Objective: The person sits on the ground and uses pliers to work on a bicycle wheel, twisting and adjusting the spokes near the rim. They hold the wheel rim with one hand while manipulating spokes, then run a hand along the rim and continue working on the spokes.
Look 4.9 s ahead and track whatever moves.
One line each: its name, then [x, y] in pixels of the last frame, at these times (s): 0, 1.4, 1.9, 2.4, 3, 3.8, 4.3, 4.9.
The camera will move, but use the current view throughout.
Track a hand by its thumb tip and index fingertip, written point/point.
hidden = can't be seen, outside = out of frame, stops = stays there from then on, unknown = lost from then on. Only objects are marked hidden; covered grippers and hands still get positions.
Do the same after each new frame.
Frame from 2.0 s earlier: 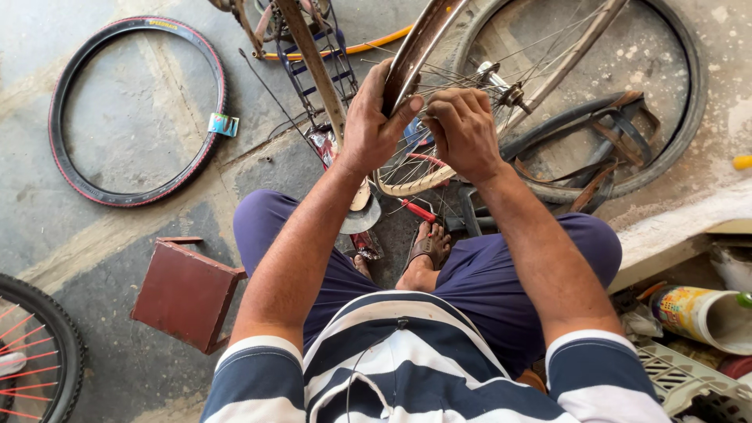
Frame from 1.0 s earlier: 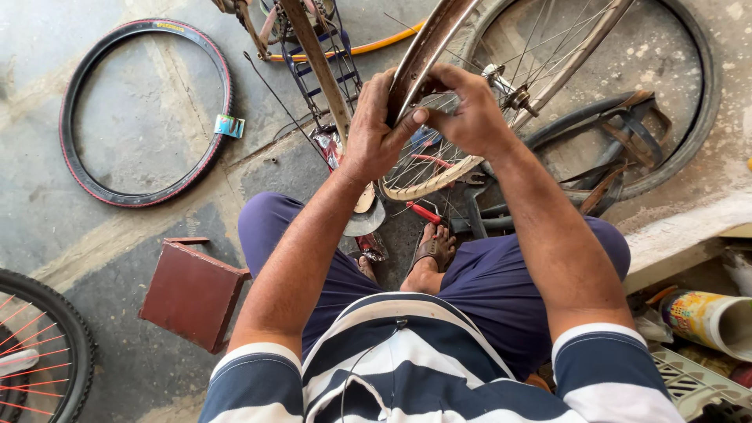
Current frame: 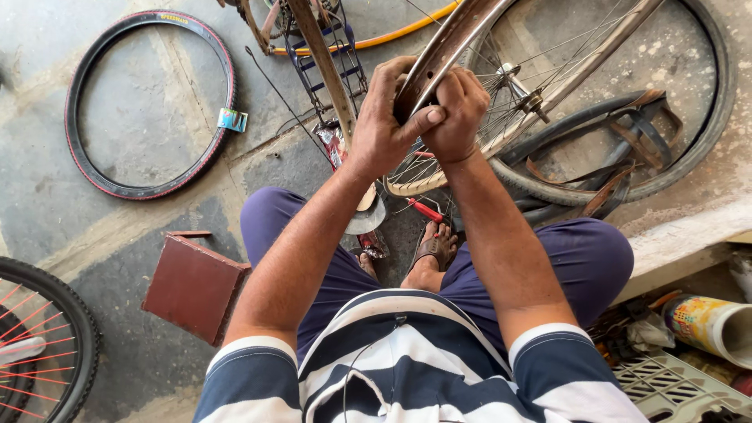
rusty spoked bicycle wheel: [519, 89] [513, 89] [554, 51] [560, 45] [547, 72] [546, 85] [535, 95] [534, 82]
small round metal spoke key: hidden [443, 113] hidden hidden hidden hidden [469, 103] hidden
left hand: [443, 117]/[414, 57] [437, 73]/[410, 77] [453, 75]/[425, 63] [449, 76]/[423, 61] [453, 82]/[428, 62] [491, 93]/[449, 56] [461, 100]/[433, 85] [457, 99]/[436, 67]
right hand: [417, 86]/[427, 78] [424, 95]/[435, 90] [455, 85]/[437, 74] [449, 88]/[439, 72] [442, 96]/[443, 76] [453, 75]/[463, 87] [446, 98]/[458, 78] [452, 78]/[444, 78]

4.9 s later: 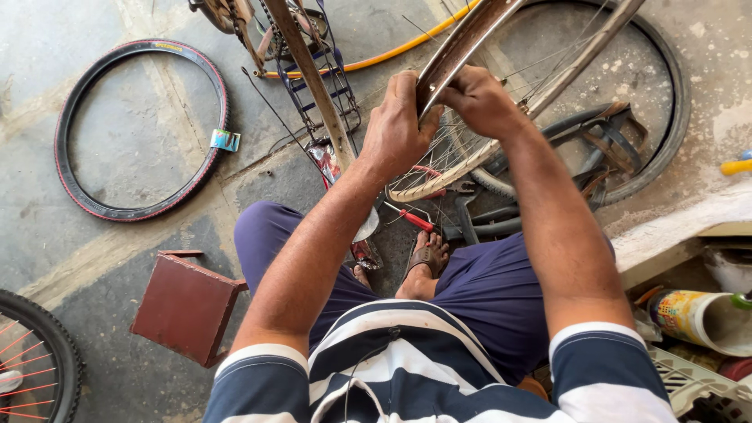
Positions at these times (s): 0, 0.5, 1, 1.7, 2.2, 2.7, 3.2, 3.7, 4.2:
rusty spoked bicycle wheel: [508, 92] [503, 86] [497, 93] [522, 72] [502, 85] [519, 79] [499, 79] [489, 96] [485, 94]
small round metal spoke key: hidden hidden hidden [449, 97] hidden hidden hidden [411, 133] [388, 125]
left hand: [439, 109]/[418, 80] [435, 105]/[413, 75] [429, 106]/[408, 93] [439, 107]/[417, 78] [429, 91]/[402, 98] [436, 104]/[412, 108] [435, 102]/[403, 88] [453, 60]/[434, 16] [435, 58]/[419, 4]
right hand: [434, 90]/[426, 91] [459, 72]/[466, 65] outside [421, 112]/[418, 86] [418, 89]/[433, 99] [445, 102]/[427, 103] [427, 95]/[428, 77] [385, 132]/[394, 114] [393, 127]/[394, 118]

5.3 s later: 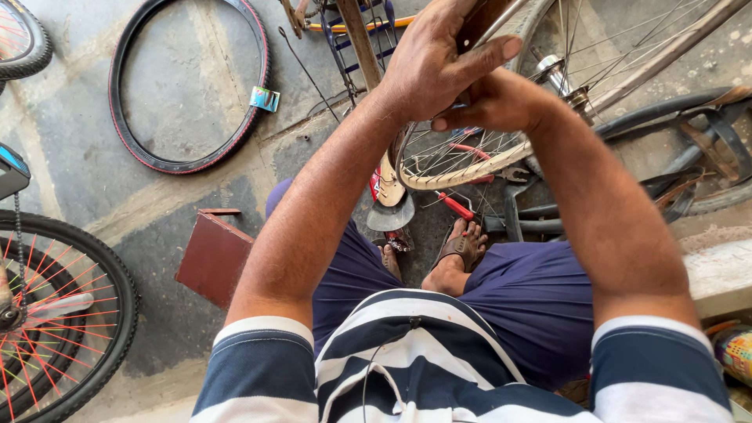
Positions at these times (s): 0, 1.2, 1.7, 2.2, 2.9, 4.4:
rusty spoked bicycle wheel: [562, 85] [605, 84] [635, 80] [643, 98] [630, 88] [620, 84]
small round metal spoke key: hidden [593, 141] [625, 133] [630, 151] hidden hidden
left hand: [512, 49]/outside [524, 84]/[571, 90] [547, 117]/[580, 102] [569, 116]/[599, 121] [558, 106]/[585, 107] [528, 131]/[550, 142]
right hand: [436, 125]/[426, 102] [526, 124]/[569, 83] [552, 108]/[596, 106] [567, 113]/[613, 108] [567, 126]/[593, 97] [547, 155]/[524, 110]

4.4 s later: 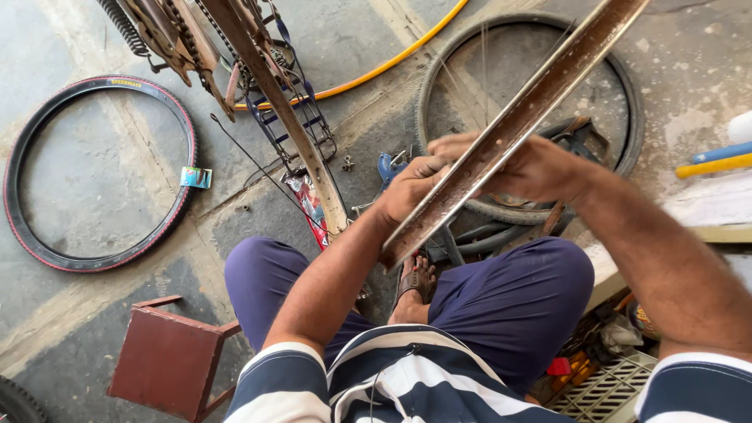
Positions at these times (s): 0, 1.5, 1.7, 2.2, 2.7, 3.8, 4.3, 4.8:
rusty spoked bicycle wheel: [508, 129] [485, 132] [480, 141] [485, 141] [481, 146] [488, 156] [476, 149] [474, 154]
small round metal spoke key: hidden [535, 132] [501, 22] [496, 20] [499, 25] [448, 129] [427, 170] [422, 138]
left hand: [451, 172]/[470, 178] [460, 153]/[471, 117] [468, 152]/[477, 116] [459, 128]/[459, 115] [473, 143]/[474, 120] [438, 208]/[412, 184] [390, 149]/[384, 139] [369, 165]/[363, 157]
right hand: [472, 189]/[446, 157] [520, 135]/[537, 137] [491, 47]/[514, 40] [484, 33]/[501, 25] [486, 43]/[502, 28] unknown

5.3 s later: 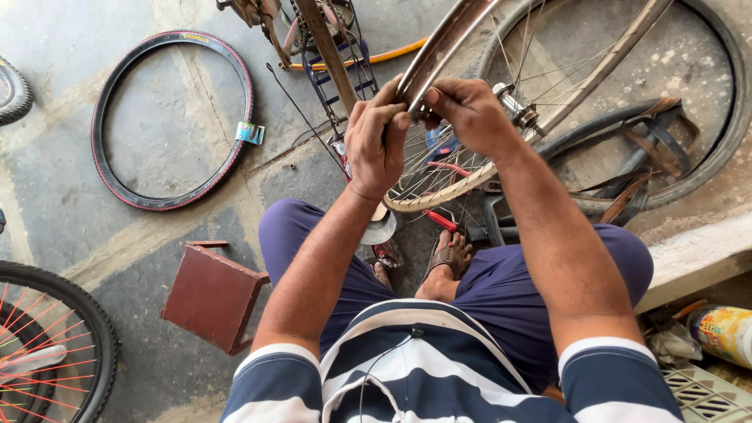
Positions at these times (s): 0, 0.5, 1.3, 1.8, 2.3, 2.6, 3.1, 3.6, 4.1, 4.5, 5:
rusty spoked bicycle wheel: [515, 108] [521, 104] [539, 82] [503, 77] [523, 91] [529, 105] [530, 108] [524, 110] [502, 98] [493, 111] [507, 116]
small round metal spoke key: [425, 112] [446, 110] hidden hidden hidden hidden [518, 159] [506, 147] [496, 137] [453, 163] outside
left hand: [409, 114]/[402, 109] [420, 109]/[412, 101] [468, 128]/[431, 110] [479, 133]/[437, 77] [506, 141]/[475, 95] [466, 120]/[492, 118] [484, 148]/[497, 157] [483, 141]/[508, 146] [459, 115]/[472, 96] [459, 73]/[465, 59] [467, 98]/[476, 81]
right hand: [425, 97]/[416, 103] [419, 111]/[428, 95] [469, 121]/[454, 114] [452, 118]/[453, 115] [487, 125]/[502, 127] [470, 144]/[506, 131] [465, 140]/[513, 149] [492, 154]/[473, 128] [484, 136]/[493, 120] [449, 181]/[463, 159] [473, 18]/outside

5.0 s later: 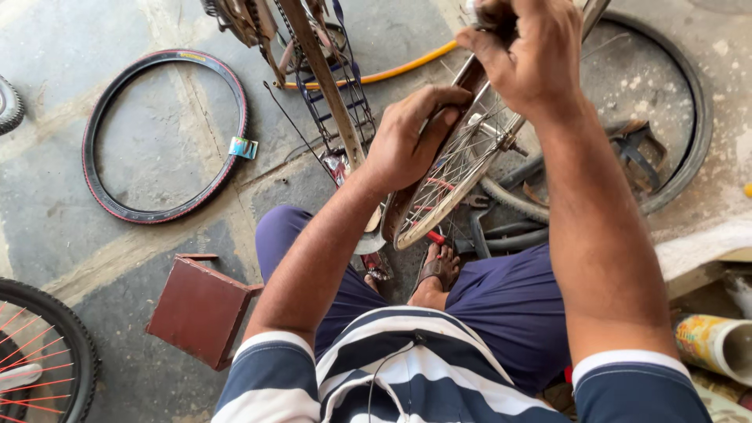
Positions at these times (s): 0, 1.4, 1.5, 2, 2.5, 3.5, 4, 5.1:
rusty spoked bicycle wheel: [491, 127] [485, 137] [482, 128] [491, 118] [485, 111] [498, 114] [489, 126] [457, 151]
small round metal spoke key: [479, 12] [497, 43] [499, 46] hidden hidden hidden hidden [438, 40]
left hand: [455, 110]/[462, 95] [453, 157]/[426, 101] [452, 157]/[421, 93] [459, 159]/[423, 87] [476, 183]/[431, 81] [471, 140]/[493, 130] [455, 136]/[474, 121] [433, 136]/[438, 118]
right hand: [458, 37]/[491, 14] [463, 32]/[493, 10] [466, 73]/[496, 51] [444, 128]/[446, 115] [451, 136]/[463, 111] [456, 152]/[470, 126] [458, 149]/[479, 128] [435, 52]/[448, 44]

